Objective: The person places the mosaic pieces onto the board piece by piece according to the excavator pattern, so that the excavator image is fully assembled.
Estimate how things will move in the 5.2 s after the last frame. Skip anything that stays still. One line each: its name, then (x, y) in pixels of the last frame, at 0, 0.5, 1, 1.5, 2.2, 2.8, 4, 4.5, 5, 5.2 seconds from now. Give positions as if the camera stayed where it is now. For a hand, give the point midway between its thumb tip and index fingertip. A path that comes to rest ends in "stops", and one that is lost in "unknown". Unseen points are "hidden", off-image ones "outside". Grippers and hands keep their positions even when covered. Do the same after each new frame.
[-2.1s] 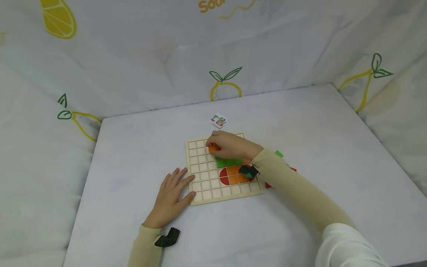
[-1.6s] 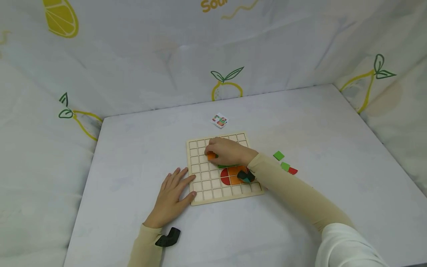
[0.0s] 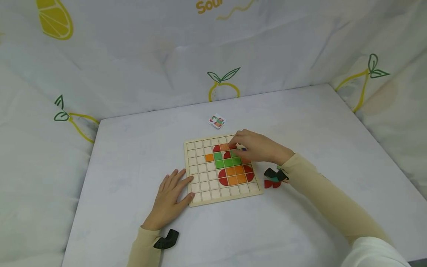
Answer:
green square tile: (275, 155) (275, 155) (277, 153) (277, 154) (260, 145) (222, 140) (199, 159) stops
right hand: (237, 151) (263, 147) (275, 155) (276, 158) (261, 149) (223, 144) (201, 161) (203, 162) (218, 155) (229, 153)

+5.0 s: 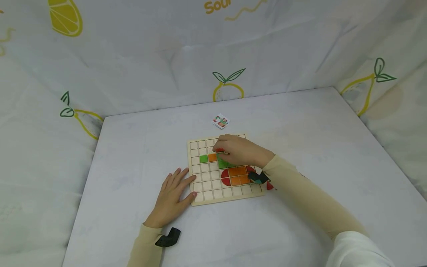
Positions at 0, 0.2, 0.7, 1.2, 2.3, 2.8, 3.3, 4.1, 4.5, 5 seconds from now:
red quarter-circle tile: (280, 186) (280, 186) (280, 186) (280, 186) (269, 165) (267, 162) (267, 162) (267, 154) (258, 146) (239, 140)
orange square tile: (289, 178) (289, 178) (289, 178) (289, 178) hidden (283, 165) (272, 165) stops
red quarter-circle tile: (270, 186) (270, 186) (270, 186) (270, 186) (262, 166) stops
right hand: (221, 155) (233, 154) (260, 155) (278, 165) (272, 173) (293, 173) (276, 165) (270, 157) (261, 150) (244, 141)

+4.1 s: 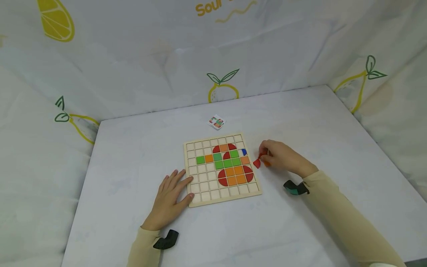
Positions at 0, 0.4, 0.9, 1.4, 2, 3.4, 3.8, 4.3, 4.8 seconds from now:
red quarter-circle tile: (262, 154) (253, 146) (234, 140) (210, 146) (192, 156) (191, 162) stops
right hand: (266, 156) (257, 149) (240, 141) (216, 144) (197, 154) (198, 158) (202, 160) (218, 153) (242, 150)

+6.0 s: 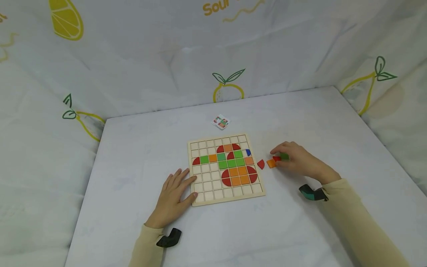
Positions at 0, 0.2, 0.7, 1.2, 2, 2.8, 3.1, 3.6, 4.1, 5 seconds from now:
green square tile: (285, 156) (285, 156) (285, 155) (284, 154) (244, 145) (206, 157) (200, 160) (195, 167) stops
right hand: (279, 161) (277, 164) (277, 163) (285, 157) (246, 147) (207, 159) (200, 161) (196, 168) stops

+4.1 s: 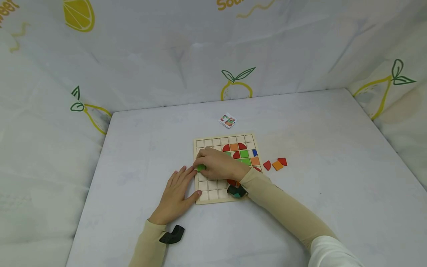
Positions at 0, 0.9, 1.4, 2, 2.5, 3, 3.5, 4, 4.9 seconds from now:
orange square tile: (278, 165) (278, 165) (278, 165) (278, 165) (278, 165) (278, 166) (275, 160) (263, 151) (226, 153)
right hand: (202, 170) (203, 168) (217, 159) (251, 150) (277, 158) (279, 165) (277, 162) (265, 154) (228, 156)

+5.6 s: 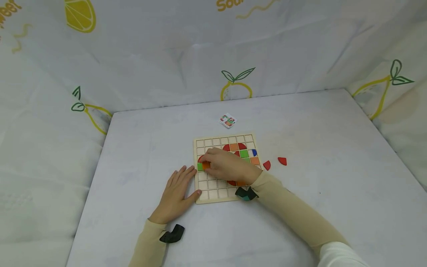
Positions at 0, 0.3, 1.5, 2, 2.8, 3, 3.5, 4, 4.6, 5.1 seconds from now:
orange square tile: (206, 165) (202, 173) stops
red quarter-circle tile: (267, 165) (267, 165) (267, 165) (267, 165) (267, 165) (269, 165) (269, 164) (261, 163) (216, 197) (216, 197)
right hand: (207, 168) (202, 175) (204, 173) (227, 151) (275, 159) (275, 164) (276, 167) (265, 168) (232, 175) (220, 200)

